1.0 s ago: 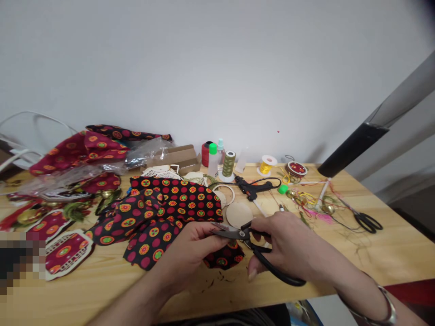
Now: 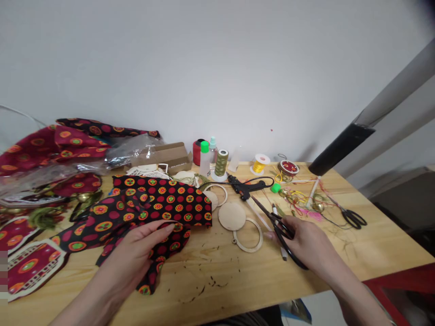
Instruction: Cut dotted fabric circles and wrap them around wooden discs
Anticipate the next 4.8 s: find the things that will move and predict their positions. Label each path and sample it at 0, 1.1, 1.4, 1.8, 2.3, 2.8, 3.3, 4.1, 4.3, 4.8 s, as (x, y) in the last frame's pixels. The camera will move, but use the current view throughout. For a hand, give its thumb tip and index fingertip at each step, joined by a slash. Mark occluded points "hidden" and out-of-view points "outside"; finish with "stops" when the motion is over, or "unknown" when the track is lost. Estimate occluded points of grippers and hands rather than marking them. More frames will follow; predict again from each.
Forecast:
large black-handled scissors: (279, 228) (248, 238) (238, 234) (237, 237) (258, 222) (284, 228) (288, 230) stops
small dotted fabric circle: (170, 239) (206, 249) (209, 256) (210, 258) (204, 259) (208, 257) (210, 262) (216, 256) (216, 263) (204, 232)
left hand: (179, 228)/(177, 224) (204, 258)/(208, 229) (211, 251)/(216, 237) (208, 253)/(212, 245) (207, 258)/(210, 254) (207, 244)/(213, 240) (206, 244)/(209, 223) (212, 254)/(221, 247) (214, 267)/(222, 255) (205, 235)/(204, 232)
right hand: (270, 229)/(284, 237) (231, 247)/(243, 243) (222, 244)/(229, 241) (227, 245)/(232, 246) (259, 229)/(263, 227) (290, 232)/(292, 231) (216, 259)/(206, 235) (224, 247)/(218, 247) (225, 249)/(223, 254) (205, 242)/(206, 231)

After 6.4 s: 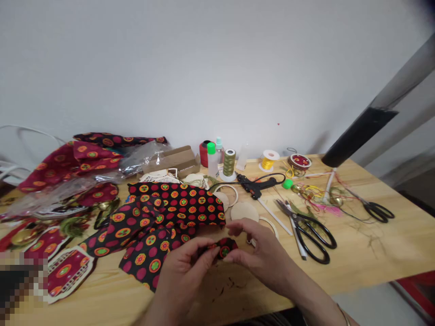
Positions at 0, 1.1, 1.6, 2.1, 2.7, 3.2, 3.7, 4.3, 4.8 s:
small dotted fabric circle: (224, 249) (215, 271) (198, 270) hidden hidden hidden hidden hidden hidden
large black dotted fabric: (158, 225) (157, 222) (159, 234) (167, 240) (177, 230) (135, 216) (146, 229) (160, 202) (172, 233)
left hand: (219, 248)/(221, 247) (189, 217)/(193, 213) (178, 214)/(175, 198) (176, 225)/(176, 208) (134, 207)/(136, 201) unknown
right hand: (225, 255)/(225, 235) (223, 278)/(225, 279) (208, 272)/(205, 275) (228, 226)/(235, 231) (268, 200)/(269, 200) (269, 180)/(271, 185) (261, 218)/(267, 229) (282, 222)/(282, 231) (268, 243)/(270, 254)

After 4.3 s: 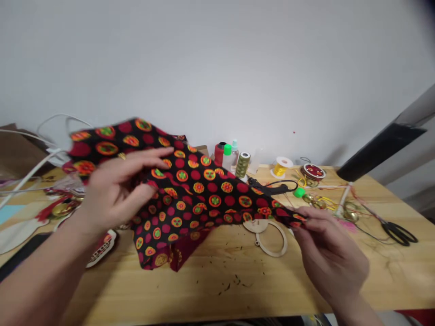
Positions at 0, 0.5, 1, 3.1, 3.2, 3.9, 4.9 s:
large black dotted fabric: (185, 190) (188, 223) (192, 221) (194, 239) (193, 239) (187, 242) (171, 233)
left hand: (155, 187)/(166, 175) (183, 249)/(190, 216) unknown
right hand: (295, 225)/(295, 232) (278, 245)/(281, 255) (276, 242)/(286, 255) (260, 263)/(263, 271) (248, 282)/(246, 290) (236, 301)/(232, 304) (231, 308)/(226, 308)

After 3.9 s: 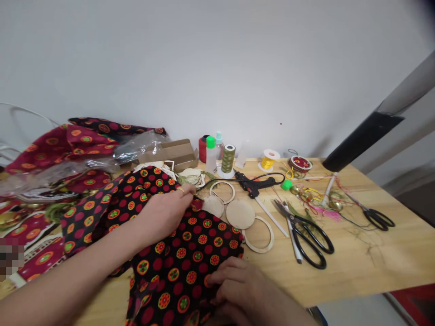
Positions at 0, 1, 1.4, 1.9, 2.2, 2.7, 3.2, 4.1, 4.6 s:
small dotted fabric circle: hidden hidden hidden hidden (246, 244) hidden hidden hidden (245, 205)
large black dotted fabric: (163, 246) (145, 238) (145, 234) (147, 238) (143, 238) (145, 246) (144, 235) (142, 239) (142, 238)
smaller wooden disc: (213, 206) (213, 206) (213, 206) (213, 206) (213, 206) (213, 206) (211, 206) (222, 191) (222, 191)
left hand: (183, 203)/(186, 206) (194, 233)/(195, 233) (195, 211)/(200, 210) (197, 212)/(205, 208) (191, 215)/(193, 219) (191, 207)/(200, 203) (188, 221)/(196, 224) (187, 207)/(192, 207) (177, 198)/(181, 197)
right hand: (218, 307)/(214, 311) (211, 316)/(206, 316) (208, 316)/(206, 312) (217, 313)/(215, 316) (249, 244)/(249, 252) (233, 204)/(227, 201) (210, 222)/(217, 201) (223, 198)/(220, 200) (219, 225)/(202, 229)

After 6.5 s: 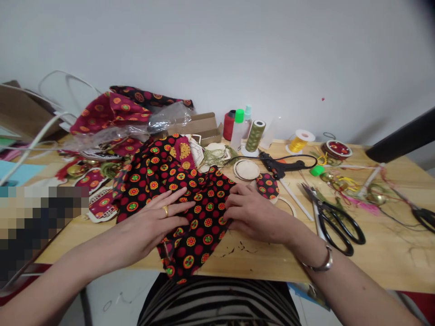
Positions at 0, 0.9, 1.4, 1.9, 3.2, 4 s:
large black dotted fabric: (173, 199) (181, 195) (179, 206) (174, 199) (170, 200) (173, 195)
right hand: (228, 224)/(225, 224) (249, 176)/(246, 177) (250, 181)/(245, 186) (239, 191)/(230, 187) (240, 201)/(223, 180) (234, 201)/(228, 199)

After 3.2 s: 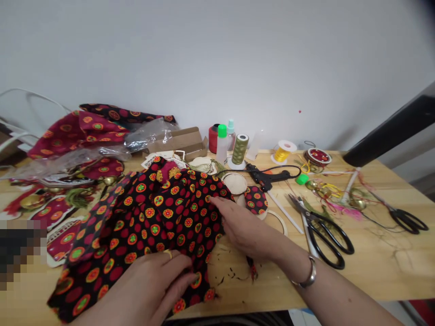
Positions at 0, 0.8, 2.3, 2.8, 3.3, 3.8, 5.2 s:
small dotted fabric circle: (256, 200) (256, 200) (258, 190) (275, 180) (265, 196) hidden (267, 209)
larger wooden disc: hidden hidden (250, 203) (250, 203) (250, 203) (247, 204) (217, 219)
left hand: (191, 269)/(192, 271) (202, 231)/(208, 206) (196, 212)/(203, 207) (195, 213)/(205, 204) (197, 219)/(208, 210) (201, 239)/(209, 227) (202, 239)/(215, 221)
right hand: (229, 221)/(209, 199) (222, 221)/(216, 220) (259, 201)/(259, 204) (291, 176)/(290, 181) (248, 210)/(256, 194) (254, 215)/(248, 188) (249, 232)/(243, 225)

